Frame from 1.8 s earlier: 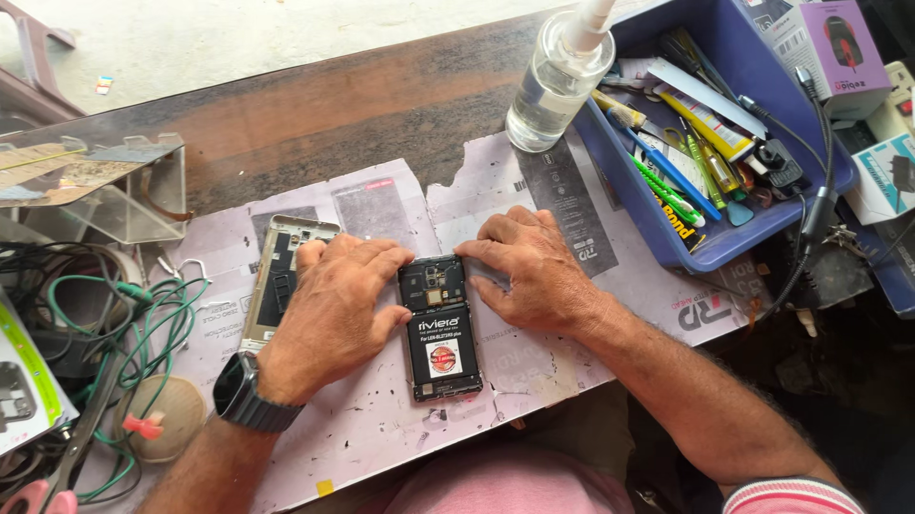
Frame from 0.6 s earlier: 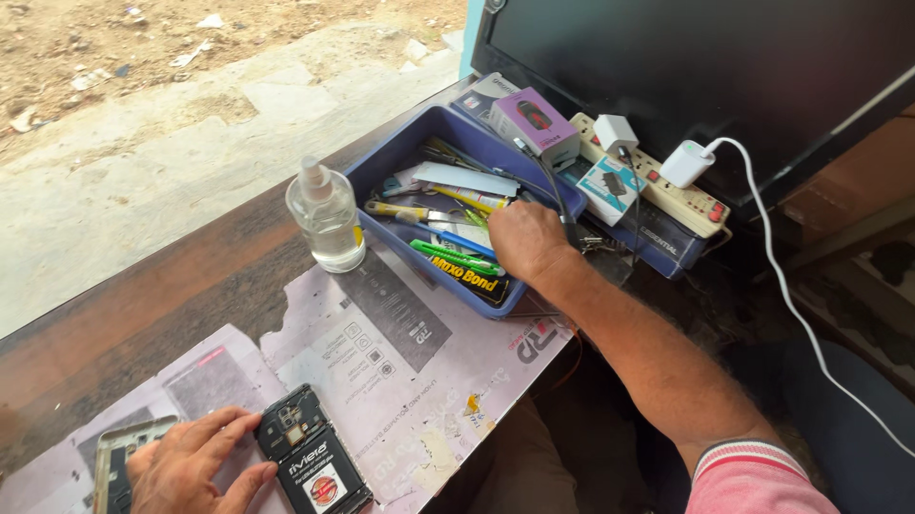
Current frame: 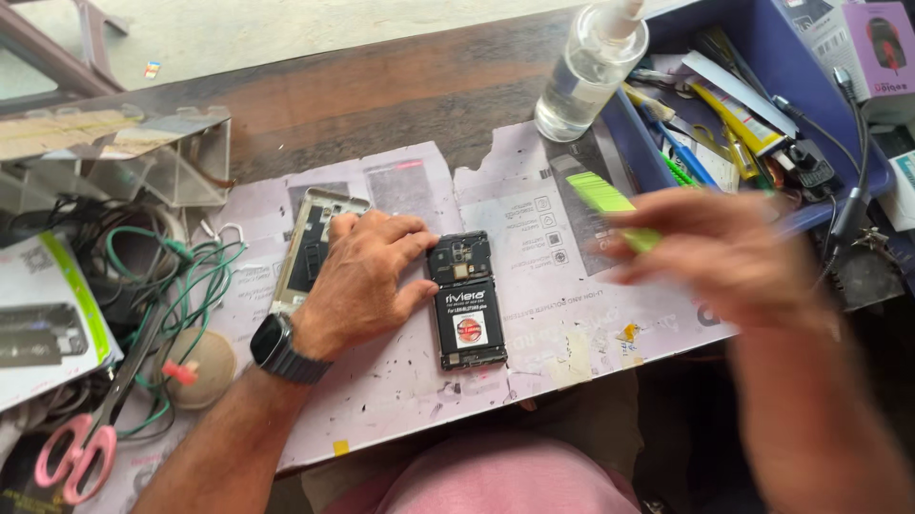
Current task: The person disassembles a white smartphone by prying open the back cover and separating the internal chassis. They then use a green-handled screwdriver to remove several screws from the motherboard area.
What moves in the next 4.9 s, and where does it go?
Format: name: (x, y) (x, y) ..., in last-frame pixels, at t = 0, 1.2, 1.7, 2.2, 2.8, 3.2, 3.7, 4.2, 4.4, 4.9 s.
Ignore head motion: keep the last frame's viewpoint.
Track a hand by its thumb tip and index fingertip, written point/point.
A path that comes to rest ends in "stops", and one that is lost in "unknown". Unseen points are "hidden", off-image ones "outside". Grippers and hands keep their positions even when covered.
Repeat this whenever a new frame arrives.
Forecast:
green-handled screwdriver: (618, 214) (710, 461) (715, 450) (591, 196) (587, 202) (578, 192) (514, 249) (532, 186) (515, 167) (522, 168)
opened smartphone with black battery: (466, 300) (466, 300) (466, 300) (466, 300) (466, 300) (466, 300) (466, 300) (460, 267) (467, 275) (472, 275)
left hand: (435, 291)/(436, 240) outside (488, 465)/(487, 454) (450, 339)/(447, 334) (449, 382)/(447, 376) (459, 491)/(464, 474) (394, 277)/(348, 230) (459, 263)/(440, 225) (458, 274)/(453, 223) (467, 274)/(452, 224)
right hand: (659, 257)/(632, 225) (701, 470)/(689, 441) (723, 463)/(735, 476) (580, 205)/(553, 221) (605, 177)/(561, 213) (598, 173)/(574, 191) (511, 295)/(508, 247) (515, 191)/(517, 203) (505, 180)/(507, 175) (521, 184)/(543, 139)

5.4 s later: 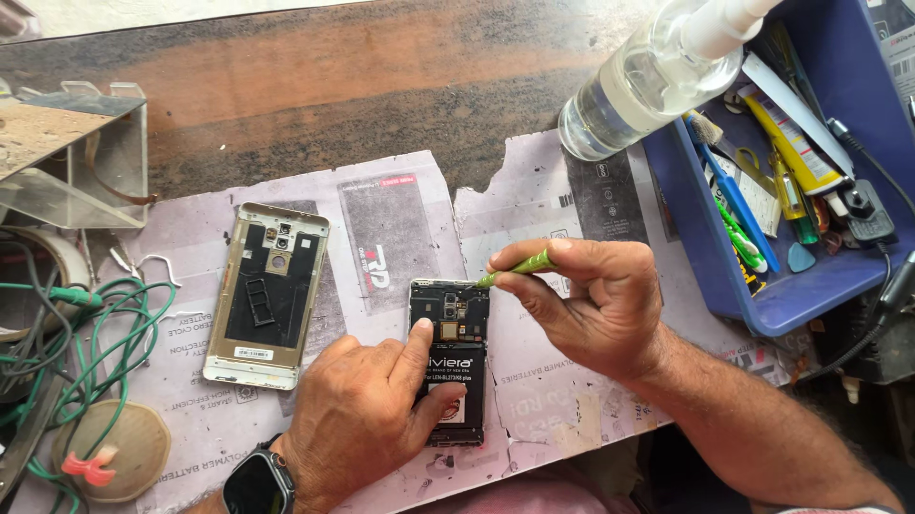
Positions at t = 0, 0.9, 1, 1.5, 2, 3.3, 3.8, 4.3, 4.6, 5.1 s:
green-handled screwdriver: (523, 266) (496, 274) (492, 261) (498, 278) (501, 289) (451, 311) (422, 353) (415, 359) stops
left hand: (458, 395)/(424, 325) (468, 401)/(405, 315) (468, 406)/(405, 317) (468, 401)/(404, 313) (469, 402)/(404, 313) (465, 406)/(403, 323) (461, 406)/(404, 338) (461, 404)/(402, 333) (455, 402)/(395, 352) (457, 400)/(398, 350)
right hand: (507, 288)/(507, 270) (502, 288)/(550, 241) (498, 275)/(543, 224) (501, 294)/(532, 239) (504, 308)/(532, 247) (448, 331)/(438, 305) (434, 375)/(438, 356) (447, 383)/(424, 373) (431, 367)/(410, 366) (438, 382)/(416, 363)

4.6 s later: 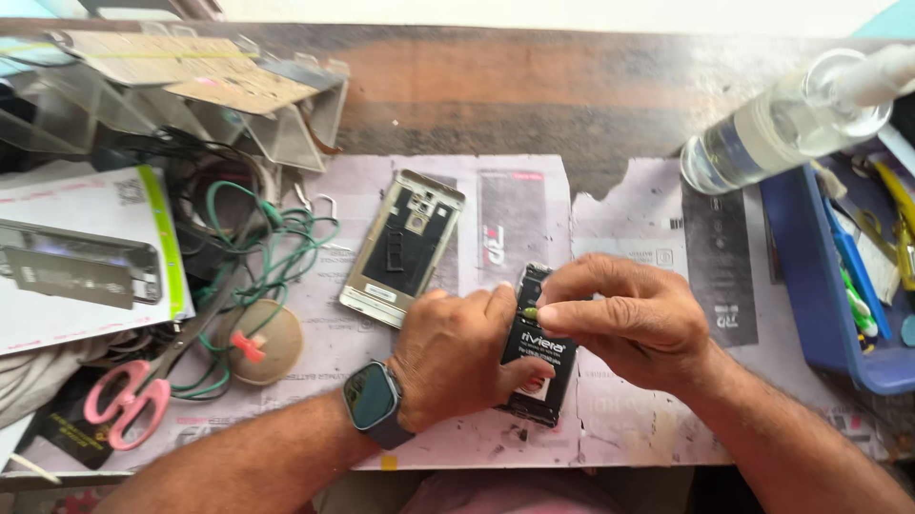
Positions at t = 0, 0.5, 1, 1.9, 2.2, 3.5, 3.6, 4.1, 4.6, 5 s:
right hand: (548, 328)/(539, 315) (551, 342)/(545, 314) (555, 324)/(548, 313) (552, 327)/(543, 304) (551, 325)/(542, 305) (555, 328)/(547, 305) (553, 326)/(542, 313) (553, 323)/(546, 300) stops

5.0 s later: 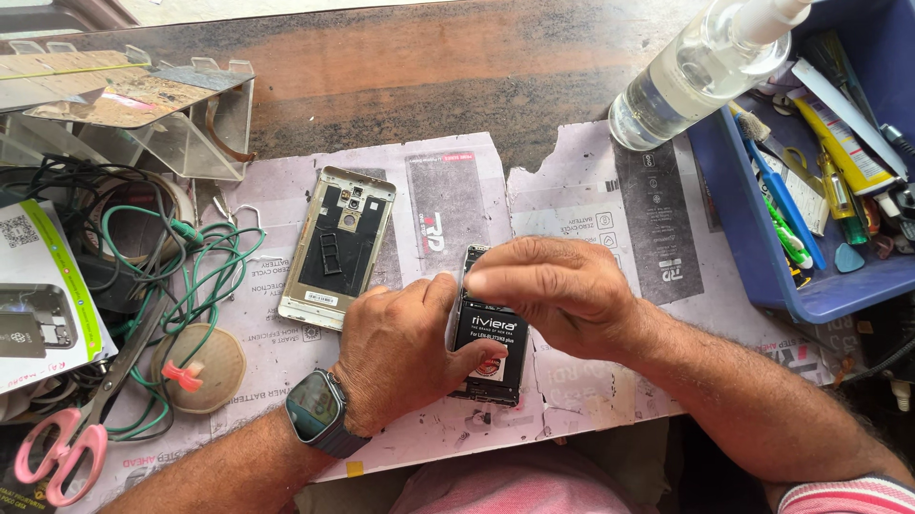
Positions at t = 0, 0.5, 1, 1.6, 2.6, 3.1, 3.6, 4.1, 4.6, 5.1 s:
green-handled screwdriver: (472, 285) (474, 282) (476, 287) (547, 233) (536, 302) (547, 267) (530, 281) (564, 251) (557, 244) (565, 246)
opened smartphone with black battery: (492, 326) (488, 325) (488, 326) (487, 343) (483, 346) (486, 330) stops
left hand: (501, 354)/(449, 306) (465, 326)/(453, 284) (465, 326)/(450, 288) (405, 297)/(398, 303) (480, 375)/(458, 327) (489, 379)/(459, 316) (489, 374)/(465, 299) (486, 364)/(463, 299) (489, 312)/(483, 290) (474, 322)/(467, 290)
right hand: (493, 301)/(477, 283) (498, 295)/(486, 271) (500, 297)/(490, 277) (565, 240)/(586, 198) (527, 311)/(553, 282) (548, 277)/(578, 240) (522, 294)/(554, 256) (573, 261)/(587, 218) (565, 241)/(578, 200) (563, 255)/(589, 224)

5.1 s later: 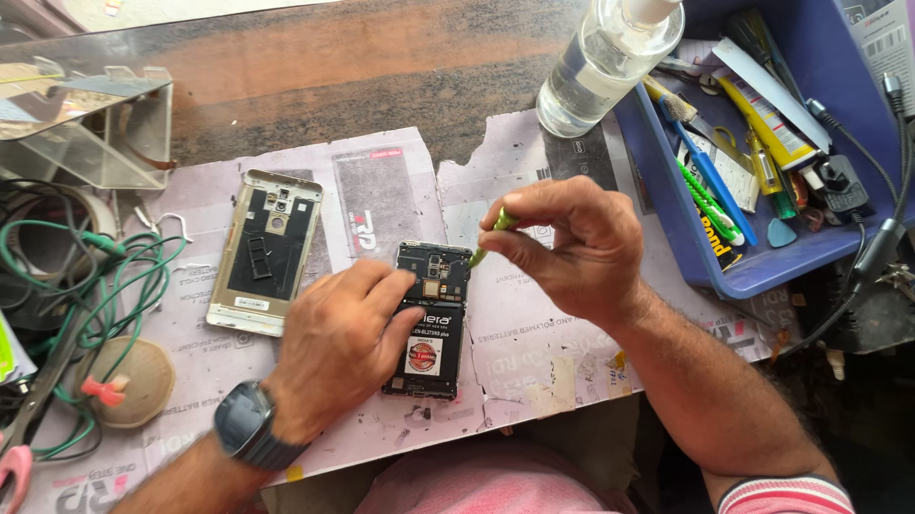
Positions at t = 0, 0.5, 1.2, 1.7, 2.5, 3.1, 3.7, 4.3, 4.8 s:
green-handled screwdriver: (493, 234) (506, 236) (508, 225) (499, 231) (479, 244) (476, 250) (478, 251) (479, 245) (467, 251)
right hand: (493, 243)/(513, 210) (512, 244)/(540, 208) (511, 233)/(538, 202) (506, 240)/(529, 211) (488, 253)/(494, 234) (485, 274)/(484, 244) (484, 265)/(484, 235) (490, 255)/(481, 227) (482, 266)/(474, 243)

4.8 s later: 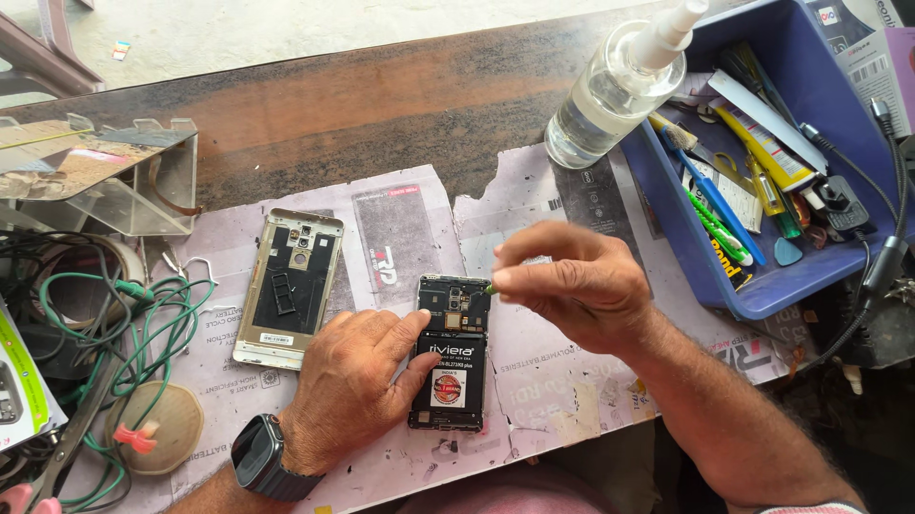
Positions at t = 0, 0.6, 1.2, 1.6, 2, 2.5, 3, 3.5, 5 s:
green-handled screwdriver: (492, 287) (495, 284) (495, 287) (494, 285) (494, 288) (496, 286) (495, 287) (492, 288) (512, 287)
left hand: (434, 361)/(425, 314) (434, 364)/(426, 315) (434, 363)/(426, 314) (433, 363)/(424, 314) (434, 365)/(425, 316) (434, 365)/(425, 316) (434, 365)/(425, 316) (432, 366)/(424, 316) (486, 318)/(479, 309)
right hand: (506, 301)/(500, 280) (508, 301)/(501, 274) (503, 306)/(498, 279) (508, 309)/(500, 286) (507, 306)/(503, 284) (508, 301)/(502, 275) (510, 300)/(505, 279) (502, 309)/(501, 279) (528, 287)/(533, 261)

